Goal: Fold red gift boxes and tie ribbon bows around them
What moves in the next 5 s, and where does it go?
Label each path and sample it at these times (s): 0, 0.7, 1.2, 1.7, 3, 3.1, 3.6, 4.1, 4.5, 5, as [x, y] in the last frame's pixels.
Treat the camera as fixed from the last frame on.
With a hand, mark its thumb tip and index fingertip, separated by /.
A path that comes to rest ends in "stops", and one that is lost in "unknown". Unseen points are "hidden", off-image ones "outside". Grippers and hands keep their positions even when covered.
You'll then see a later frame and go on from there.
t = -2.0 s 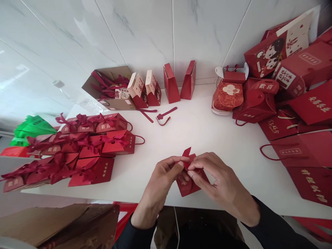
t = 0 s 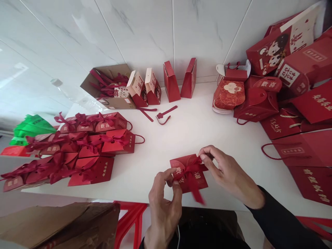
dark red ribbon bow: [188, 170] [189, 172] [187, 172] [187, 173] [188, 171] [188, 171] [189, 169] [189, 159] [187, 166] [186, 164]
left hand: [174, 180]/[177, 171] [180, 179]/[180, 184] [179, 175]/[179, 183] [178, 175]/[179, 182] [173, 173]/[173, 187] [172, 172]/[172, 187] [177, 175]/[178, 171] [183, 169]/[187, 169] [177, 178]/[178, 172] [172, 175]/[174, 172]
right hand: [200, 154]/[200, 161] [199, 156]/[200, 162] [192, 159]/[191, 159] [188, 169]/[185, 171] [192, 153]/[197, 159] [192, 152]/[197, 159] [199, 154]/[196, 149] [195, 153]/[195, 157] [200, 154]/[202, 156] [192, 170]/[194, 175]

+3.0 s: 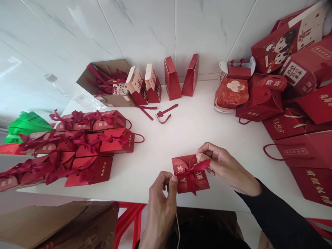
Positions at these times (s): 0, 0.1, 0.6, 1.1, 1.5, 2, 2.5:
dark red ribbon bow: [190, 172] [190, 172] [191, 170] [191, 160] [190, 167] [189, 165] [188, 162]
left hand: [175, 174]/[174, 188] [174, 173]/[173, 188] [179, 176]/[179, 172] [184, 170]/[188, 170] [178, 179]/[180, 173] [173, 177]/[175, 173] [176, 171]/[180, 168]
right hand: [194, 153]/[199, 160] [194, 153]/[199, 160] [202, 155]/[198, 149] [197, 154]/[197, 158] [203, 155]/[205, 157] [194, 171]/[196, 176] [199, 165]/[196, 166]

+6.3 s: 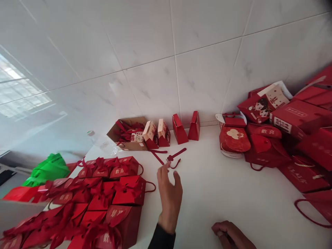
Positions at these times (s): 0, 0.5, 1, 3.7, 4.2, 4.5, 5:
orange-red patterned gift box with gold cord: [234, 140] [234, 136] [201, 204] [201, 204] [201, 204] [201, 204] [203, 206]
dark red satin ribbon: hidden hidden hidden [107, 105] outside [293, 243] [246, 217]
left hand: [173, 172]/[172, 163] [221, 149]/[229, 136] [213, 138]/[215, 147] [91, 106]/[96, 106] [196, 218]/[186, 222] unknown

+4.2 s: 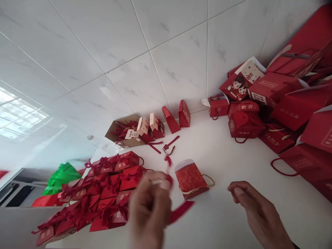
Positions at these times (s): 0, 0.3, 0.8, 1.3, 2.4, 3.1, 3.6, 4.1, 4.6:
orange-red patterned gift box with gold cord: [191, 180] [191, 180] [193, 179] [193, 180] [197, 180] [197, 184] [198, 187] [197, 186] [193, 187]
dark red satin ribbon: [174, 201] [245, 185] [222, 178] [217, 181] [220, 177] [220, 175] [223, 178] [223, 177] [206, 174]
right hand: [231, 188]/[225, 194] [248, 187]/[233, 201] [212, 187]/[209, 181] [208, 186]/[207, 189] [214, 187]/[214, 189] [214, 183]/[212, 182] [214, 185]/[213, 185] [214, 185]/[213, 184] [195, 185]/[206, 188]

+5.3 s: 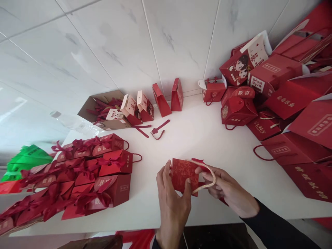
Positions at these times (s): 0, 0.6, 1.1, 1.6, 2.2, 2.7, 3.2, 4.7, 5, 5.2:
dark red satin ribbon: [199, 162] [212, 165] [202, 193] [226, 191] [211, 197] [214, 203] [216, 202] [215, 203] [214, 201] [213, 196]
left hand: [183, 177]/[170, 160] [179, 181]/[176, 164] [193, 189]/[205, 198] [212, 203]/[221, 209] [189, 200]/[192, 191] [191, 184]/[195, 181] [194, 179]/[190, 170] [193, 173]/[197, 179] [189, 177]/[192, 183] [180, 181]/[183, 186]
right hand: [201, 168]/[196, 176] [216, 160]/[213, 170] [221, 207]/[217, 217] [224, 172]/[222, 195] [197, 175]/[202, 187] [199, 172]/[207, 184] [206, 178]/[213, 185] [196, 173]/[202, 185] [198, 169]/[196, 170] [192, 177]/[186, 174]

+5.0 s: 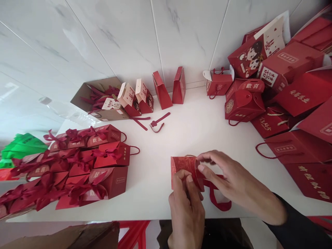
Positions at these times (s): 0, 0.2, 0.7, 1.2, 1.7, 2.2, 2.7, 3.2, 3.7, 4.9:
orange-red patterned gift box with gold cord: [186, 171] [186, 171] [182, 173] [182, 173] [182, 172] [189, 174] [189, 174] [187, 174] [193, 177] [197, 185]
dark red satin ribbon: [214, 198] [215, 194] [188, 180] [169, 171] [161, 171] [163, 171] [187, 174] [185, 172] [174, 173] [179, 174]
left hand: [189, 173]/[191, 178] [180, 177]/[182, 182] [171, 177]/[164, 170] [167, 175]/[167, 170] [150, 168]/[152, 173] [127, 177]/[123, 177] [171, 171]/[174, 162] [161, 166]/[163, 168] [165, 166]/[167, 170] [190, 180]/[194, 178]
right hand: [199, 165]/[196, 165] [192, 173]/[185, 170] [182, 168]/[183, 175] [176, 167]/[177, 176] [182, 173]/[178, 161] [201, 174]/[199, 158] [206, 176]/[204, 179] [204, 175]/[202, 170] [201, 171]/[205, 185] [204, 173]/[210, 184]

